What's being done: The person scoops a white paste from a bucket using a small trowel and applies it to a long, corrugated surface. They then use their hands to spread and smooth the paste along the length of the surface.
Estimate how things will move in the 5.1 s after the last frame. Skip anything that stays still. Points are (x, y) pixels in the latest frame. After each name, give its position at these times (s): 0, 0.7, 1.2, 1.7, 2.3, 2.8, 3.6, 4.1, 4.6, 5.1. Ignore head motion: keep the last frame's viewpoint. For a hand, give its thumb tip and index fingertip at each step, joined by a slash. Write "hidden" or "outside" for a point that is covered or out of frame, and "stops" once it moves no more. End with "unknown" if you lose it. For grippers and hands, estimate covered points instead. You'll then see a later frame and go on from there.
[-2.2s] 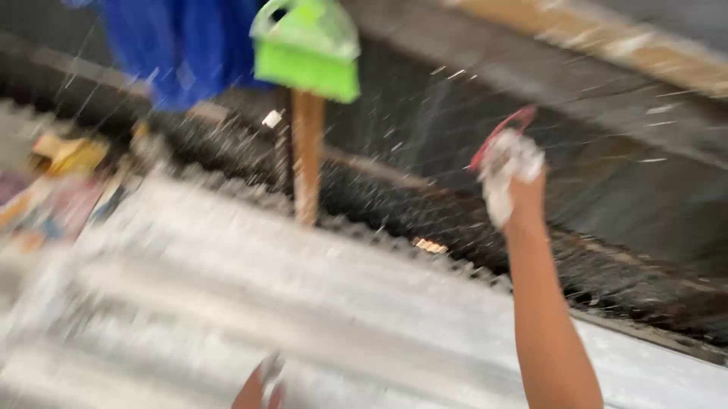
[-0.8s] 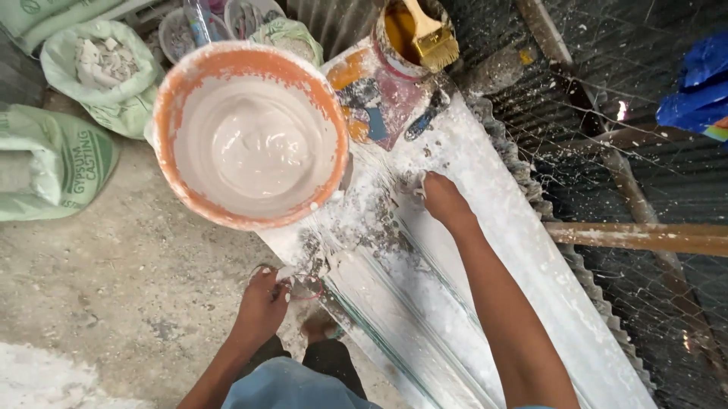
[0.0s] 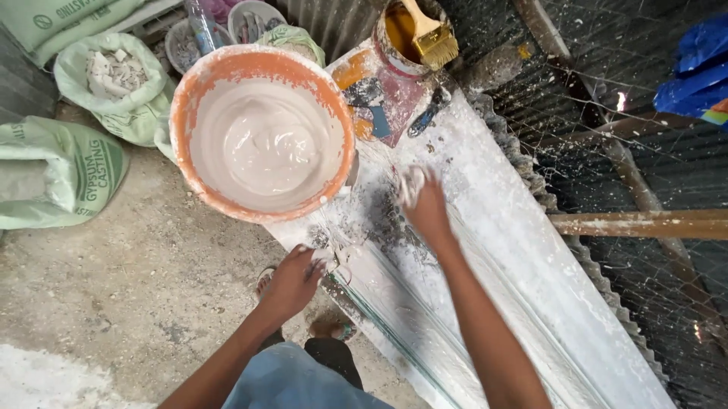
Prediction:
red string loop: (337, 266) (340, 249) (336, 248) (352, 252) (337, 250) (325, 248) stops
left hand: (320, 265)/(324, 260) (336, 252)/(340, 248) (327, 240)/(326, 227) (334, 249)/(333, 238) (352, 278)/(357, 263) (356, 293)/(357, 266) (347, 284)/(351, 265) (344, 280)/(352, 261) (360, 286)/(358, 262) (300, 359)/(282, 326)
right hand: (400, 202)/(401, 177) (338, 269)/(351, 259) (347, 260)/(348, 253) (367, 259)/(388, 262) (365, 275)/(384, 266) (410, 329)/(412, 322) (341, 258)/(355, 247) (354, 278)/(368, 264) (428, 370)/(442, 352) (355, 281)/(342, 249)

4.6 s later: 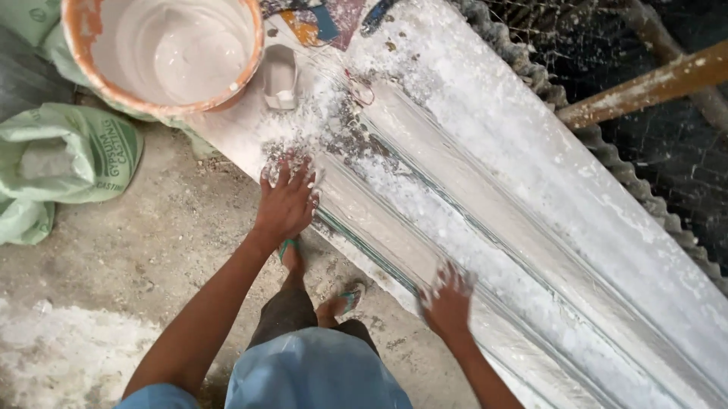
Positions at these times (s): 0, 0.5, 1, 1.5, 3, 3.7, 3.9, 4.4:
red string loop: (359, 90) (359, 90) (359, 90) (359, 90) (362, 79) (357, 86) (360, 87) (375, 102)
left hand: (316, 194)/(315, 172) (252, 262)/(235, 234) (223, 258)/(222, 251) (276, 251)/(260, 221) (353, 84)/(357, 81) (351, 90)/(354, 87) (350, 82)/(344, 79) (360, 99)/(356, 99)
right hand: (415, 286)/(431, 268) (322, 198)/(303, 165) (344, 137)/(336, 144) (314, 202)/(336, 181) (364, 115)/(374, 93) (361, 109)/(370, 108) (362, 104)/(371, 103) (398, 107)/(407, 108)

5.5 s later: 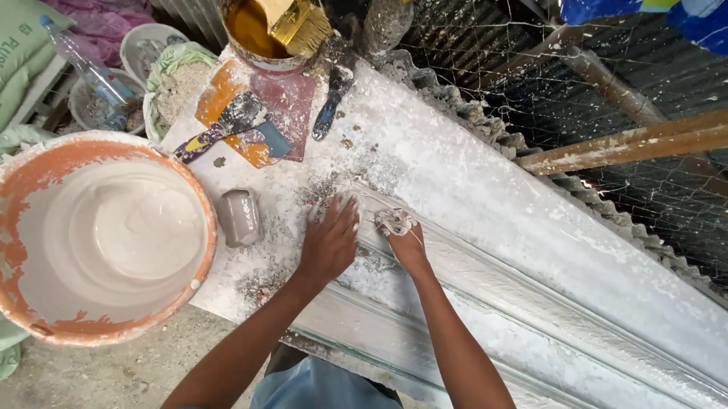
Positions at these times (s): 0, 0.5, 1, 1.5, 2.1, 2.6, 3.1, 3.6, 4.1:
left hand: (353, 235)/(355, 221) (369, 241)/(367, 220) (359, 241)/(356, 221) (358, 243)/(352, 214) (325, 220)/(325, 212) (326, 250)/(310, 222) (332, 313)/(315, 288) (301, 369)/(302, 349) (282, 344)/(271, 319)
right hand: (377, 230)/(386, 220) (438, 265)/(458, 253) (485, 288)/(491, 279) (515, 298)/(520, 288) (344, 222)/(353, 204) (374, 245)/(387, 224) (486, 305)/(501, 275) (336, 211)/(328, 190) (368, 179)/(371, 171)

